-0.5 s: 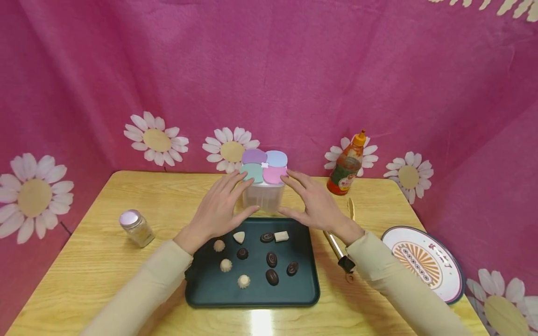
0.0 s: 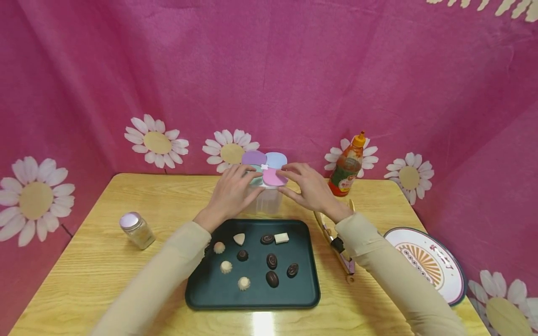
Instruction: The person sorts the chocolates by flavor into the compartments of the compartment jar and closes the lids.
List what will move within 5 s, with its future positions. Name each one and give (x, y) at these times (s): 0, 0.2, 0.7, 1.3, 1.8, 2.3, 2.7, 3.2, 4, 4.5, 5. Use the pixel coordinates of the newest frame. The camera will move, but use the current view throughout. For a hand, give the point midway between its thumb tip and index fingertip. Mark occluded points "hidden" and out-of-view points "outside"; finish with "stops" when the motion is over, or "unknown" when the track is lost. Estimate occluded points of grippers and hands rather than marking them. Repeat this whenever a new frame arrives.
left hand: (266, 183) (265, 183) (259, 182) (250, 178) (257, 187) (259, 184) (259, 184) (259, 181) (258, 166) stops
right hand: (281, 181) (280, 181) (278, 183) (270, 189) (267, 187) (267, 185) (266, 185) (267, 181) (274, 166) (275, 161) (310, 190)

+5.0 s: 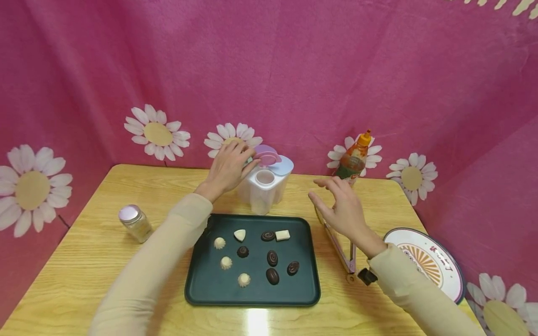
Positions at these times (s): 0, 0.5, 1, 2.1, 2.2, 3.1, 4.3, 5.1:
gold metal tongs: (341, 241) (341, 241) (341, 237) (340, 227) (340, 226) (346, 229) (334, 276) (332, 267)
oval dark chocolate: (293, 268) (293, 268) (293, 268) (293, 268) (293, 268) (293, 268) (293, 268) (290, 255)
right hand: (313, 188) (342, 229) (345, 239) (346, 239) (347, 236) (356, 233) (351, 278) (349, 269)

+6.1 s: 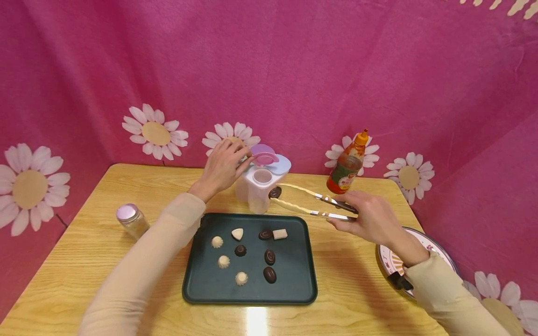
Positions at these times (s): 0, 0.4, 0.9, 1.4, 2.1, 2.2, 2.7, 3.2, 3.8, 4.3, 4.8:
gold metal tongs: (315, 204) (306, 188) (301, 183) (303, 184) (313, 215) (313, 223) (308, 254) (307, 259) (308, 239) (308, 198) (302, 183)
oval dark chocolate: (275, 193) (267, 175) (263, 171) (258, 205) stops
oval dark chocolate: (270, 257) (270, 257) (270, 257) (270, 257) (270, 257) (270, 257) (270, 257) (269, 256) (269, 232) (268, 189) (264, 172)
right hand: (332, 210) (323, 195) (315, 188) (318, 189) (330, 218) (330, 226) (324, 253) (321, 259) (326, 241) (327, 204) (318, 189)

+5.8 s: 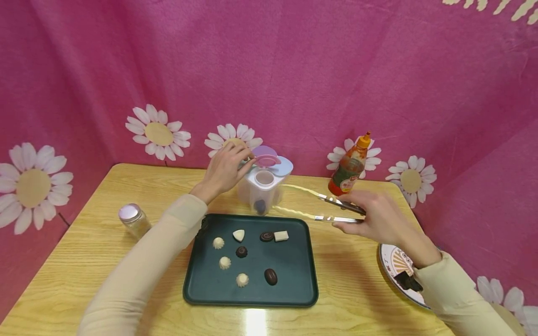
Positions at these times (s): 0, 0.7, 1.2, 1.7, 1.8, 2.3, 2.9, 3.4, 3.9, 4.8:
gold metal tongs: (319, 207) (315, 258) (311, 279) (310, 281) (310, 280) (314, 244) (315, 191) (305, 184) (305, 186) (297, 230)
oval dark chocolate: (271, 276) (271, 276) (271, 276) (270, 274) (270, 274) (273, 234) (274, 180) (267, 174) hidden hidden
right hand: (337, 212) (333, 260) (327, 278) (327, 280) (327, 279) (331, 246) (332, 198) (321, 189) (324, 190) (313, 228)

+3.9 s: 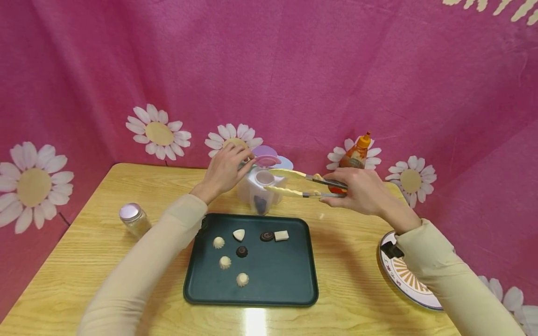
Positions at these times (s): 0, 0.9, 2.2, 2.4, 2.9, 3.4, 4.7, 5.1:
gold metal tongs: (305, 186) (297, 230) (303, 212) (306, 200) (304, 181) (301, 180) (288, 244) (281, 251)
oval dark chocolate: (267, 236) (267, 236) (268, 211) (269, 198) (267, 177) (264, 179) hidden hidden
right hand: (324, 190) (313, 228) (322, 214) (325, 204) (322, 186) (320, 184) (305, 241) (296, 249)

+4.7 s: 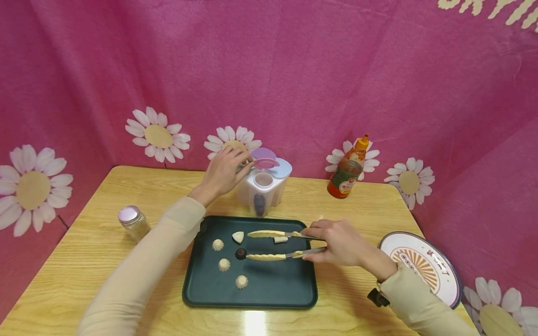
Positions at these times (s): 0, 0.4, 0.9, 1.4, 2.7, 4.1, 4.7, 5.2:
gold metal tongs: (287, 245) (280, 253) (278, 254) (284, 246) (302, 186) (331, 210) (334, 217) (333, 222)
round dark chocolate: (240, 254) (240, 254) (240, 254) (244, 244) (263, 179) hidden hidden hidden
right hand: (304, 243) (296, 251) (294, 252) (300, 245) (320, 191) (339, 219) (342, 223) (341, 228)

